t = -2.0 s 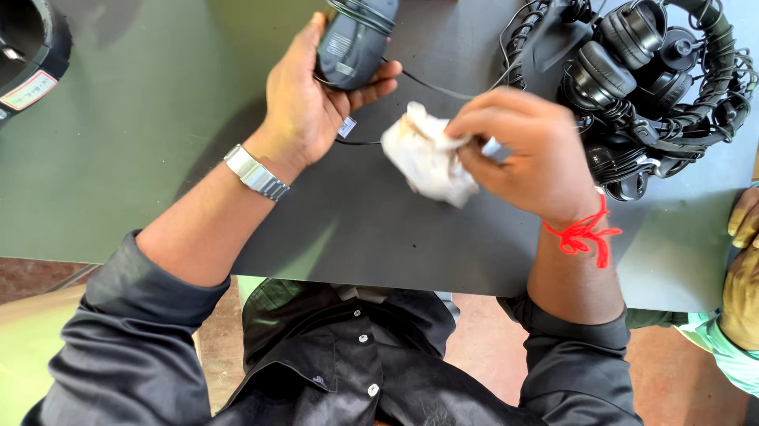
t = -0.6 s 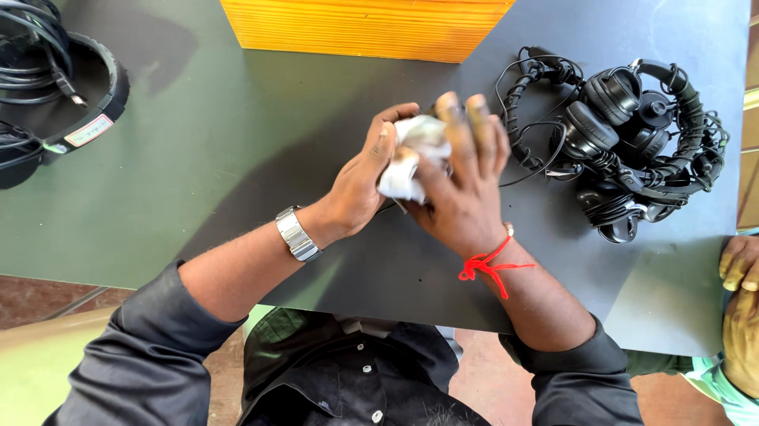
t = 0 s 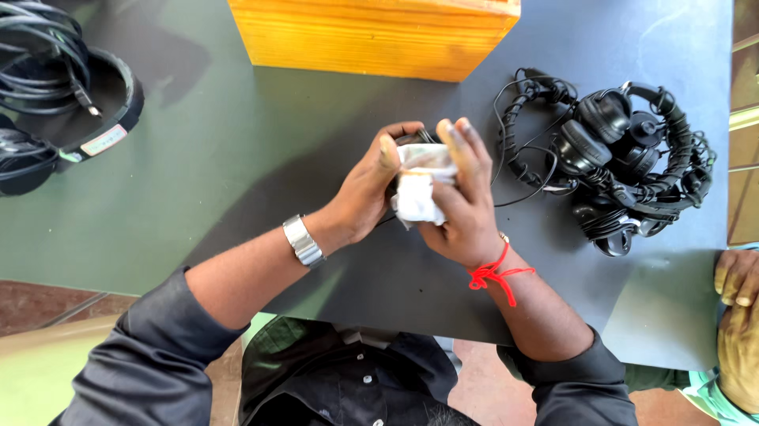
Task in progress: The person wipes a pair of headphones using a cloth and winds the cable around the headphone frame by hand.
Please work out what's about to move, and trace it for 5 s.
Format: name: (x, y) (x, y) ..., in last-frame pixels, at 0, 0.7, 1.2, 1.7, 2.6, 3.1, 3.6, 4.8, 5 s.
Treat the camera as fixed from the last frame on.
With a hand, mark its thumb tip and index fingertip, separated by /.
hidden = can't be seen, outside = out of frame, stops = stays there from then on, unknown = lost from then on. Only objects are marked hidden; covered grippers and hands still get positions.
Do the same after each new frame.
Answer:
black wired computer mouse: (415, 147) (411, 137) (428, 166) (427, 179) (421, 176) (422, 175) (423, 169) (425, 138) (437, 162)
crumpled white cloth: (421, 185) (455, 261) stops
left hand: (381, 142)/(421, 129) (396, 129)/(409, 116) (416, 159)/(427, 144) (423, 171)/(433, 157) (415, 166)/(425, 156) (417, 166)/(427, 155) (418, 167)/(426, 147) (433, 163)/(433, 108) (442, 188)/(445, 132)
right hand: (411, 200)/(418, 178) (434, 251)/(446, 221) (448, 199)/(475, 169) (443, 204)/(448, 178) (441, 209)/(439, 196) (439, 207)/(439, 193) (439, 201)/(443, 195) (436, 187)/(454, 185) (443, 192)/(464, 185)

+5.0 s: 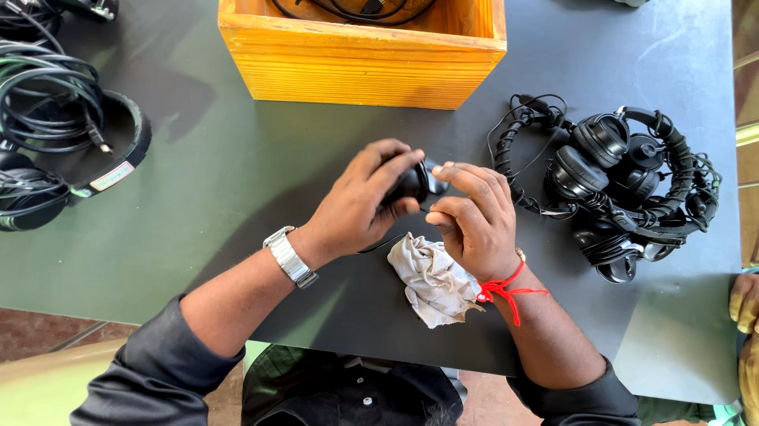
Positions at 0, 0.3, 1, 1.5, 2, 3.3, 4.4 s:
black wired computer mouse: (412, 183) (417, 201) (429, 228) (429, 228) (428, 217) (426, 229) (373, 140)
left hand: (420, 210)/(418, 153) (429, 237)/(431, 181) (428, 255)/(443, 207) (431, 252)/(439, 213) (430, 237)/(429, 200) (428, 246)/(436, 213) (351, 134)/(358, 122)
right hand: (419, 213)/(439, 205) (422, 210)/(441, 202) (440, 214)/(455, 201) (440, 213)/(456, 201) (449, 219)/(445, 200) (445, 223)/(448, 210) (409, 217)/(406, 194)

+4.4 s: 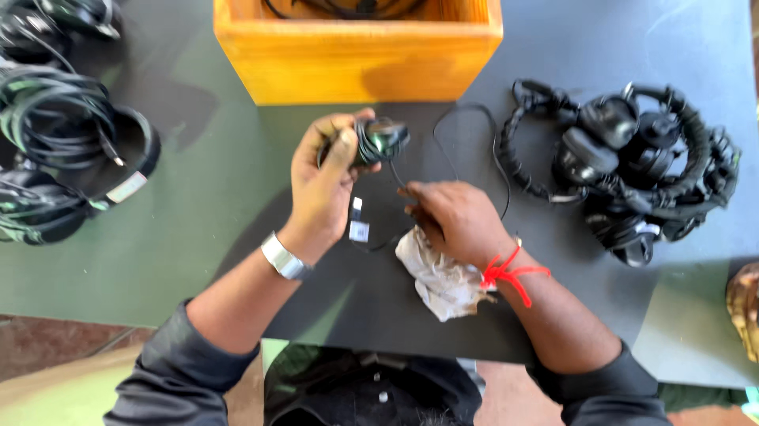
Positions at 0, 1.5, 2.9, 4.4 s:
black wired computer mouse: (368, 142) (354, 148) (407, 205) (387, 163)
left hand: (345, 138)/(351, 126) (343, 141)/(340, 130) (400, 194)/(406, 185) (386, 163)/(379, 147)
right hand: (411, 213)/(405, 191) (399, 234)/(388, 212) (433, 186)/(426, 177) (406, 226)/(402, 209)

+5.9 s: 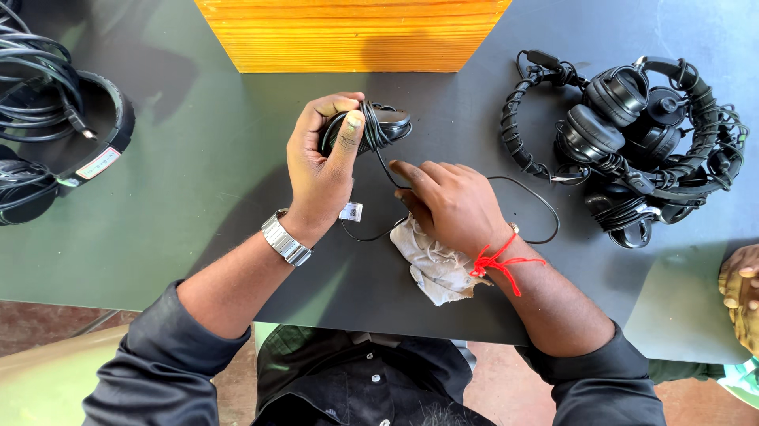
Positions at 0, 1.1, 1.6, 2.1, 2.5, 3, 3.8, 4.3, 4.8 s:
black wired computer mouse: (368, 129) (390, 171) (411, 176) (411, 184) (411, 183) (411, 184) (397, 138) (388, 96) (417, 132)
left hand: (355, 120)/(355, 106) (418, 184)/(406, 156) (428, 190)/(422, 158) (422, 183)/(421, 164) (421, 184)/(420, 165) (425, 191)/(422, 167) (368, 106)/(401, 107) (381, 107)/(377, 79) (417, 158)/(411, 103)
right hand: (399, 196)/(393, 168) (405, 196)/(426, 179) (441, 152)/(444, 143) (442, 153)/(446, 147) (440, 154)/(446, 148) (436, 155)/(441, 145) (434, 158)/(426, 144) (416, 159)/(415, 134) (435, 171)/(450, 158)

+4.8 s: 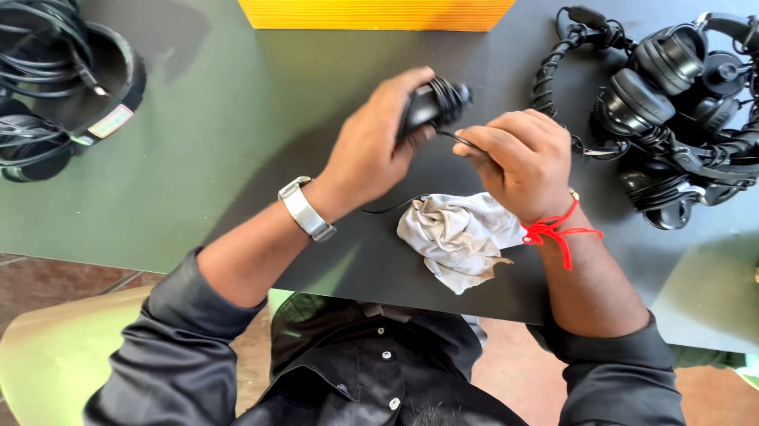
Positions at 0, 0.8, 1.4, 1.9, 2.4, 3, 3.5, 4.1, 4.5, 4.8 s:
black wired computer mouse: (431, 105) (443, 119) (376, 48) (421, 106) (449, 171) (435, 115) (392, 58) (413, 84) (428, 106) (413, 83)
left hand: (428, 133)/(427, 73) (432, 129)/(447, 78) (370, 53)/(362, 23) (420, 130)/(427, 72) (442, 199)/(477, 137) (418, 121)/(428, 70) (378, 58)/(376, 32) (412, 93)/(402, 52) (426, 122)/(408, 56) (405, 94)/(397, 48)
right hand: (448, 148)/(465, 135) (452, 148)/(437, 137) (460, 142)/(448, 127) (473, 151)/(481, 126) (498, 125)/(525, 115) (456, 144)/(450, 123) (451, 159)/(447, 136) (499, 116)/(493, 110) (507, 128)/(510, 94) (535, 115)/(543, 100)

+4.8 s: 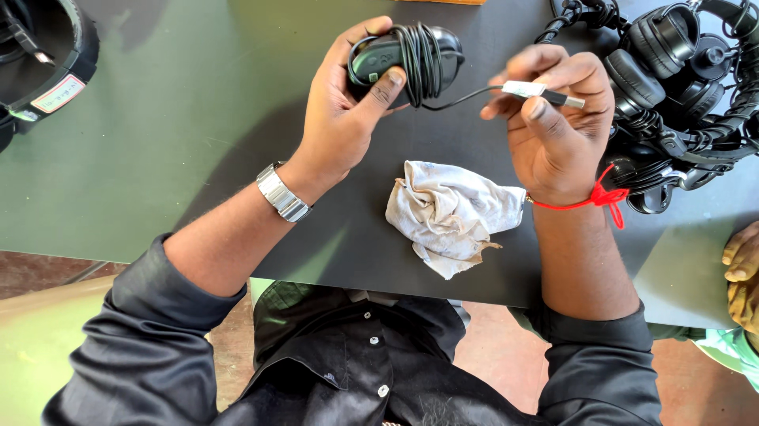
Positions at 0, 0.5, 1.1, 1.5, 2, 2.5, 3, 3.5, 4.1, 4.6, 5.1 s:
black wired computer mouse: (406, 65) (402, 62) (413, 79) (416, 93) (413, 95) (409, 101) (401, 89) (397, 81) (385, 83) (369, 62) (343, 46)
left hand: (398, 76)/(389, 24) (398, 78)/(367, 23) (414, 98)/(400, 54) (419, 112)/(408, 76) (418, 111)/(400, 80) (401, 92)/(391, 80) (389, 83)/(377, 76) (381, 73)/(368, 66) (372, 74)/(357, 67) (352, 53)/(345, 50) (309, 39)/outside
right hand: (535, 103)/(543, 87) (487, 87)/(518, 53) (460, 107)/(470, 99) (460, 104)/(476, 96) (455, 108)/(466, 108) (458, 104)/(462, 98) (412, 124)/(403, 101) (411, 112)/(409, 100) (416, 115)/(400, 99) (377, 142)/(364, 131) (408, 236)/(402, 172)

